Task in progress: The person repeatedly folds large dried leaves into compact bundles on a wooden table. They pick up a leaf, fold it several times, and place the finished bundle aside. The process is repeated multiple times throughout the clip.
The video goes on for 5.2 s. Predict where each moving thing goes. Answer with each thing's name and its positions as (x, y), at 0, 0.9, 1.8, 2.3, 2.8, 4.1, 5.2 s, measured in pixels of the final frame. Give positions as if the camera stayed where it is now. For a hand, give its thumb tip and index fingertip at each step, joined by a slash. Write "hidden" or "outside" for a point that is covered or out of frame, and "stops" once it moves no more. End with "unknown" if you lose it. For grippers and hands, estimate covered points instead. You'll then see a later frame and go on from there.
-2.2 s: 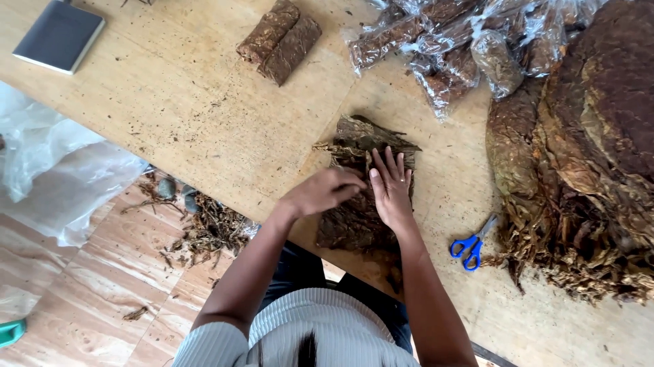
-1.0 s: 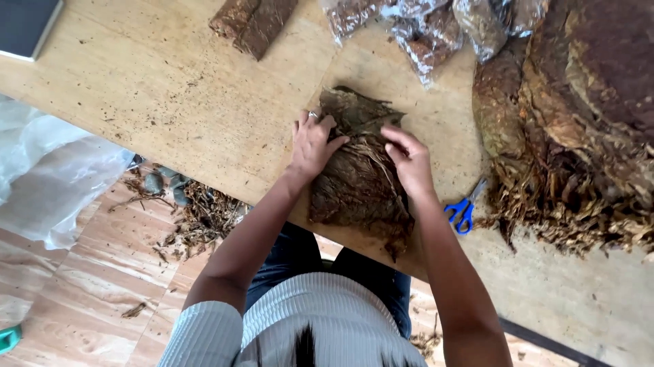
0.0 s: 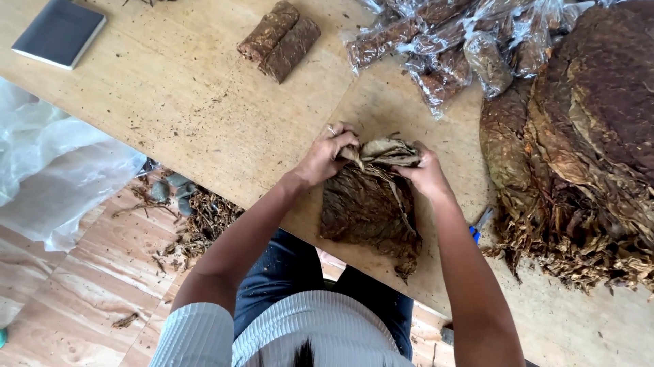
dried olive-brown tobacco leaf: (370, 196) (371, 209) (377, 198) (376, 203) (374, 201) (377, 199) (368, 220)
left hand: (352, 166)/(362, 146) (352, 190)/(374, 184) (362, 183)/(374, 181) (361, 182)/(368, 175) (361, 183)/(370, 175) (373, 221)/(381, 194) (349, 240)/(367, 219)
right hand: (395, 171)/(399, 149) (421, 196)/(401, 181) (411, 184)/(415, 153) (416, 219)/(424, 201) (401, 241)/(405, 238) (409, 198)/(417, 182) (392, 254)/(393, 218)

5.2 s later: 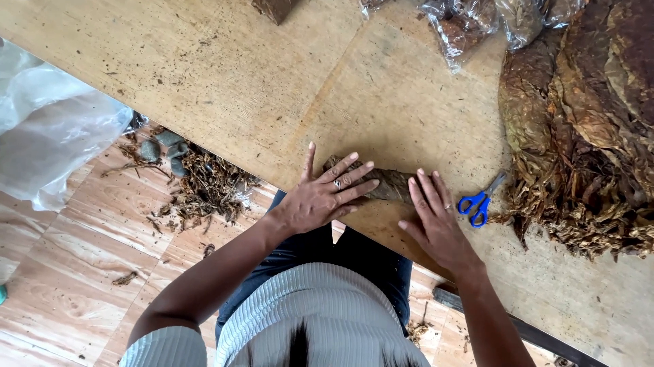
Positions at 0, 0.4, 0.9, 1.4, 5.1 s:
dried olive-brown tobacco leaf: (378, 182) (390, 187) (338, 96) (310, 2) outside
left hand: (358, 204)/(378, 181) (392, 204)/(406, 184) (347, 121)/(359, 90) (328, 23)/outside unknown
right hand: (402, 219)/(405, 181) (397, 230)/(406, 189) (435, 239)/(463, 209) (425, 234)/(440, 218) outside

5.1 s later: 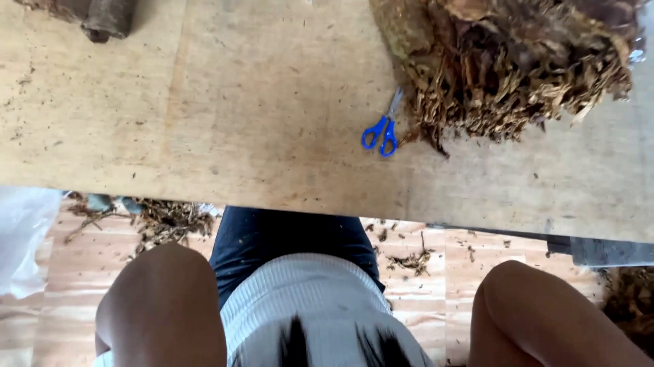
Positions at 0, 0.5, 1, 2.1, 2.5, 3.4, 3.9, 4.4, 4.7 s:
dried dark reddish-brown tobacco leaf: (542, 8) (542, 8) (542, 8) outside outside (223, 66) (243, 70) (273, 65) (295, 49)

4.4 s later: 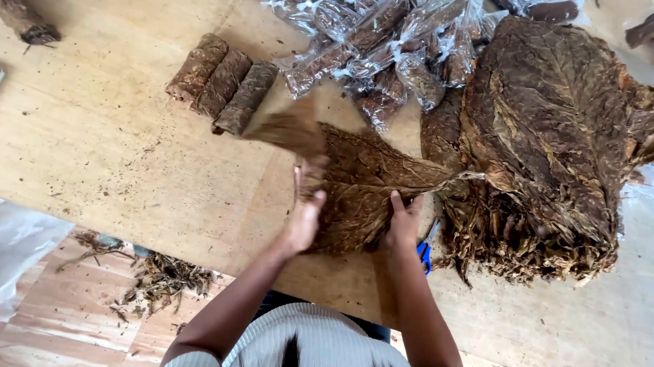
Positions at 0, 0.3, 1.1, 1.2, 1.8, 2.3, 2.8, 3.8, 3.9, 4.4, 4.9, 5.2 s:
dried dark reddish-brown tobacco leaf: (347, 183) (365, 177) (344, 182) (344, 181) (343, 181) (342, 188) (346, 178) (342, 166) (341, 167) (344, 167) (342, 164) (342, 161)
left hand: (316, 183)/(314, 163) (378, 214)/(381, 176) (376, 231)/(373, 196) (369, 230)/(365, 203) (351, 225)/(353, 220) (300, 207)/(333, 196) (311, 203)/(315, 201) (358, 204)/(371, 177) (357, 213)/(372, 182) (358, 213)/(373, 188) (357, 206)/(371, 186) (357, 202)/(368, 186)
right hand: (395, 192)/(410, 186) (393, 199)/(401, 186) (372, 194)/(371, 169) (365, 194)/(356, 172) (357, 204)/(343, 186) (377, 209)/(359, 194) (370, 231)/(356, 202) (375, 167)/(375, 164) (376, 167)/(373, 166) (374, 145)/(378, 150) (371, 127)/(378, 124) (357, 192)/(361, 168)

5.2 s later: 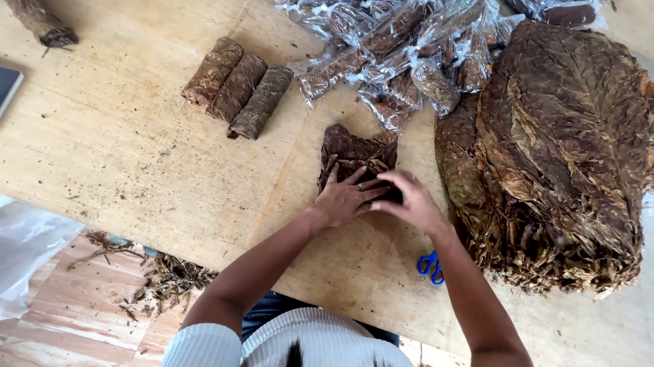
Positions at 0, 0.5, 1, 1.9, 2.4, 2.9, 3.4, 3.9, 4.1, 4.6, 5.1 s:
dried dark reddish-brown tobacco leaf: (359, 166) (365, 184) (362, 177) (356, 156) (351, 175) (363, 196) (429, 231) outside (650, 321) outside outside
left hand: (375, 209)/(386, 192) (346, 205)/(356, 191) (341, 171)/(343, 168) (338, 150)/(335, 151) (347, 142)/(346, 141) (350, 164)/(349, 160) (401, 199)/(409, 184) (408, 273)/(419, 262) stops
right hand: (376, 198)/(381, 174) (390, 204)/(387, 189) (385, 187)/(383, 178) (362, 150)/(368, 146) (371, 173)/(374, 169) (385, 203)/(386, 211) (459, 260)/(456, 254) outside outside (639, 315)/outside outside

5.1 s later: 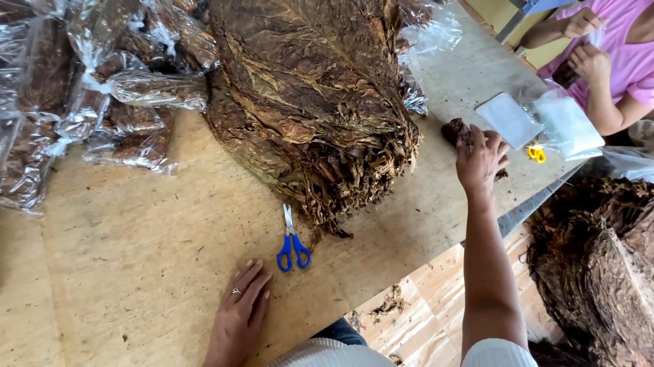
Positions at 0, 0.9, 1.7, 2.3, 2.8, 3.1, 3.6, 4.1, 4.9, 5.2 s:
dried dark reddish-brown tobacco leaf: (470, 146) (469, 166) (469, 166) (469, 166) (469, 166) (469, 166) (469, 166) (469, 166) hidden hidden
dried tan-brown tobacco leaf: (307, 56) (302, 59) (301, 58) (204, 149) (150, 207) (181, 258) (199, 236) (166, 257) (161, 260) (168, 246)
left hand: (267, 293)/(269, 274) (268, 301)/(271, 283) (269, 306)/(272, 288) (259, 312)/(253, 282) (113, 353)/(147, 319) outside/(69, 358) (124, 350)/(98, 334) (166, 340)/(152, 335) (99, 342)/(62, 342) (141, 317)/(88, 299)
right hand: (459, 143)/(472, 128) (381, 129)/(367, 118) (376, 152)/(356, 154) (130, 213)/(100, 194) (242, 109)/(217, 87) (292, 158)/(267, 157) (267, 188)/(280, 177) (191, 249)/(162, 218) (132, 352)/(100, 318) (152, 342)/(134, 316)

